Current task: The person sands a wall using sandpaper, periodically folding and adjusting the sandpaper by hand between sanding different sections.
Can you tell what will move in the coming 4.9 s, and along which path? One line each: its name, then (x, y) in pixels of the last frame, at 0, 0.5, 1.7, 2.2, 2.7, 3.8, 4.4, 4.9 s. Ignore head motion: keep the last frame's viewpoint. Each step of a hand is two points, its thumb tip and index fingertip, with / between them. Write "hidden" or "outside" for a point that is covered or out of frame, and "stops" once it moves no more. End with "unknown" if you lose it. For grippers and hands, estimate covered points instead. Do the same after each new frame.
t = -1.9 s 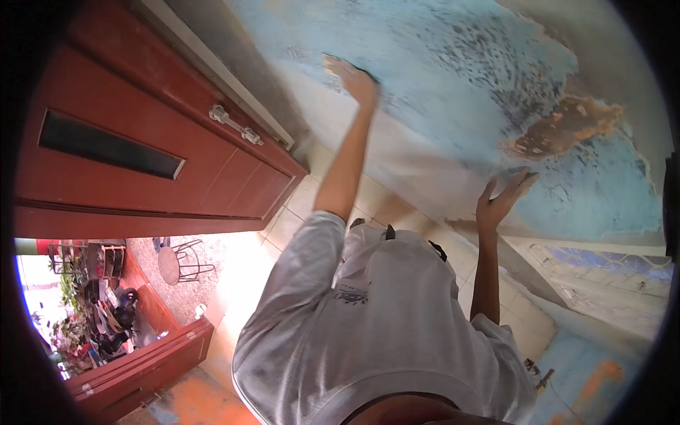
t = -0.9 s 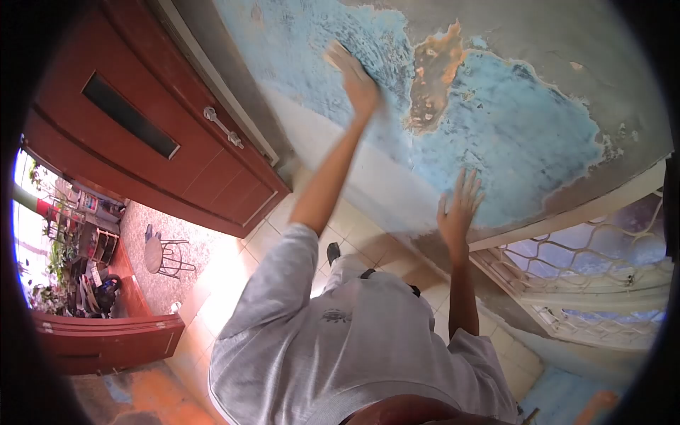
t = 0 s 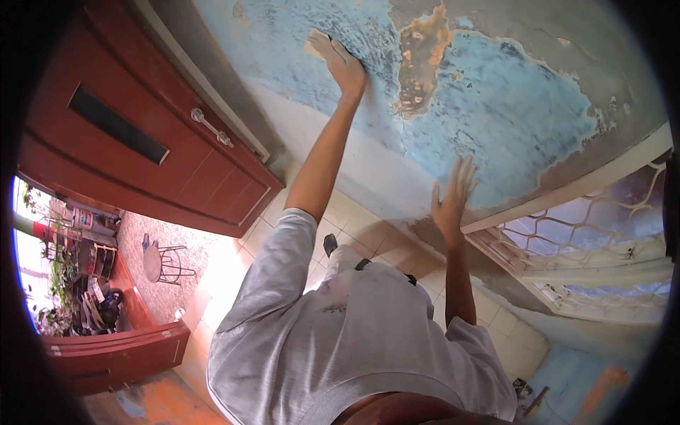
folded piece of sandpaper: (317, 44) (320, 58) (272, 199) (263, 166) (249, 61) outside outside outside
left hand: (341, 44)/(318, 35) (341, 56)/(321, 51) (244, 210)/(247, 198) (217, 182)/(223, 173) (202, 87)/(208, 80) (228, 80)/(234, 76) stops
right hand: (436, 183)/(460, 157) (438, 186)/(458, 159) (272, 197)/(275, 191) (261, 160)/(264, 158) (250, 61)/(248, 55) outside outside outside

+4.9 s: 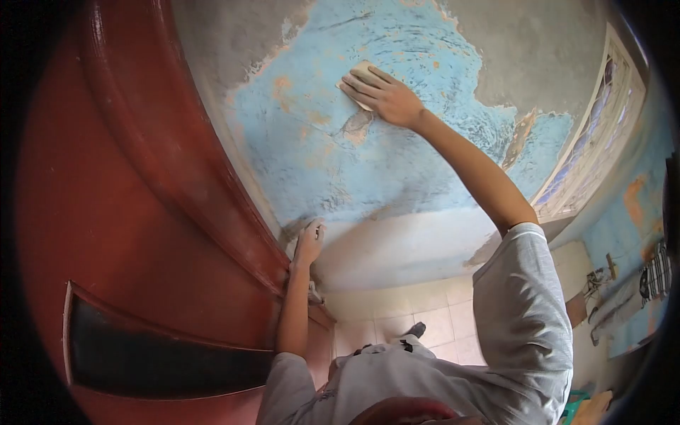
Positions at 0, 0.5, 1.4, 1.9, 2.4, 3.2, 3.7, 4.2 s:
folded piece of sandpaper: (360, 83) (362, 70) (364, 69) (360, 93) (414, 34) (342, 97) (403, 31) (344, 176)
left hand: (320, 227)/(322, 219) (320, 227)/(322, 218) (321, 226)/(322, 219) (323, 228)/(323, 220) (322, 228)/(323, 219) (321, 229)/(323, 221) (320, 227)/(321, 220) (340, 227)/(335, 213)
right hand: (372, 82)/(351, 68) (379, 71)/(358, 48) (376, 82)/(350, 63) (379, 99)/(349, 85) (395, 60)/(381, 33) (347, 117)/(325, 104) (374, 54)/(362, 28) (352, 185)/(331, 177)

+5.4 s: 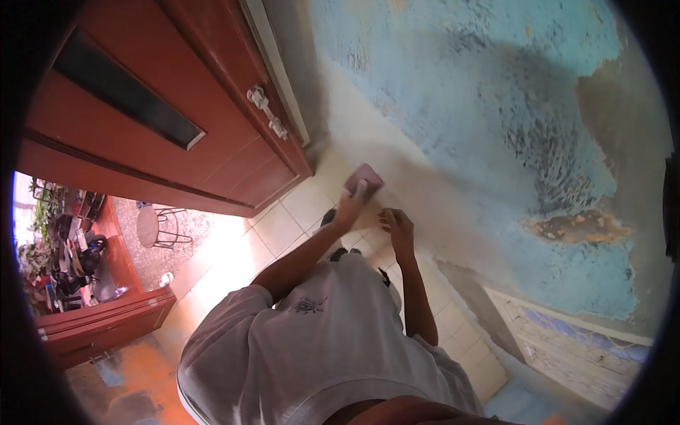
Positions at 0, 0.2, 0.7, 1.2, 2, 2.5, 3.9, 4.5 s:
folded piece of sandpaper: (363, 181) (334, 80) outside outside outside outside (547, 34) hidden
left hand: (366, 181)/(367, 183) (340, 76)/(338, 74) outside outside (378, 5)/outside outside (560, 54)/(548, 7) unknown
right hand: (388, 211)/(383, 211) (422, 184)/(418, 180) (410, 106)/(451, 99) (405, 99)/(452, 99) (423, 132)/(455, 115) (459, 152)/(493, 139) (508, 223)/(541, 213) (506, 229)/(540, 217)

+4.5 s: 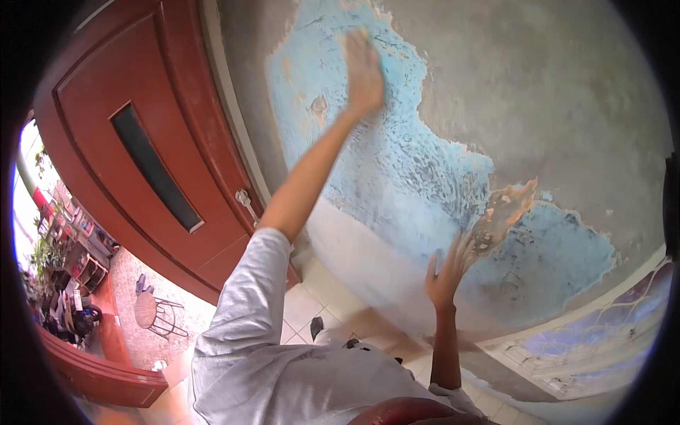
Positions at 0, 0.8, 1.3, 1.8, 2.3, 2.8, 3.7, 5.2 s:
folded piece of sandpaper: (355, 42) (330, 106) (301, 102) (297, 96) (288, 84) (280, 66) (289, 83) (357, 201)
left hand: (377, 51)/(360, 31) (345, 117)/(336, 96) (310, 105)/(300, 91) (308, 105)/(300, 89) (301, 91)/(291, 76) (293, 72)/(282, 57) (305, 92)/(294, 77) (364, 207)/(359, 195)
right hand: (434, 256)/(460, 232) (377, 212)/(397, 185) (335, 179)/(351, 154) (327, 165)/(341, 143) unknown

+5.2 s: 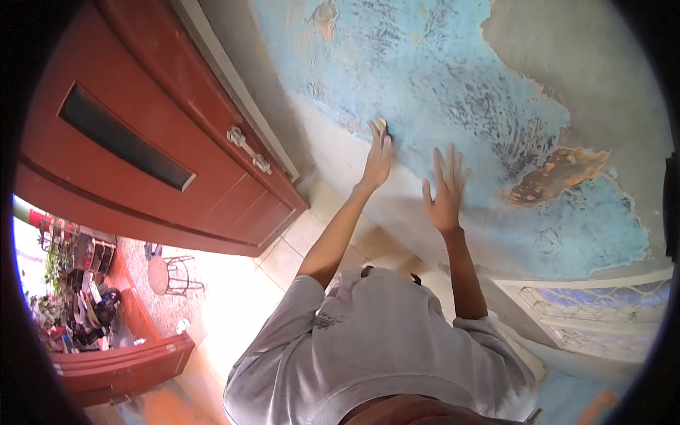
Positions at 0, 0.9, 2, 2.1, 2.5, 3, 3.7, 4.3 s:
folded piece of sandpaper: (379, 129) (346, 189) outside outside outside outside outside outside
left hand: (390, 137)/(380, 121) (331, 181)/(338, 172) (273, 101)/(278, 98) (273, 100)/(279, 97) (274, 103)/(279, 100) (272, 102)/(278, 101) (275, 103)/(282, 98) (276, 99)/(282, 93)
right hand: (428, 181)/(437, 152) (349, 190)/(343, 181) outside outside outside outside outside (288, 9)/outside

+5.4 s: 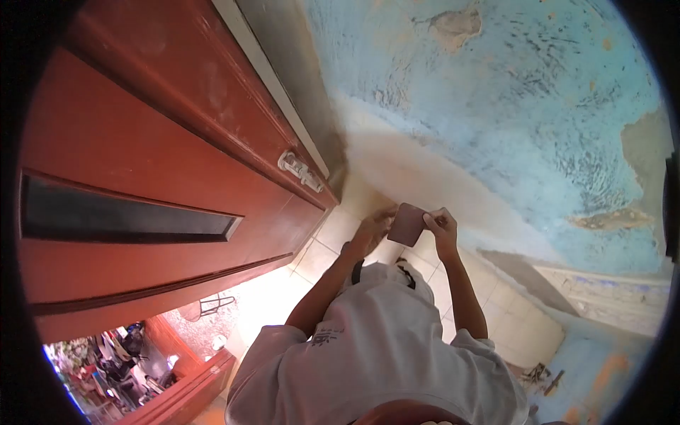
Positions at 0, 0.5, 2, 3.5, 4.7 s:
folded piece of sandpaper: (407, 224) (414, 222) outside outside (420, 85)
left hand: (388, 220)/(396, 207) (428, 231)/(421, 217) outside outside (435, 85)/(411, 64)
right hand: (425, 216)/(427, 219) (435, 222)/(438, 226) (475, 123)/(492, 95) (476, 125)/(492, 100) (494, 159)/(511, 131)

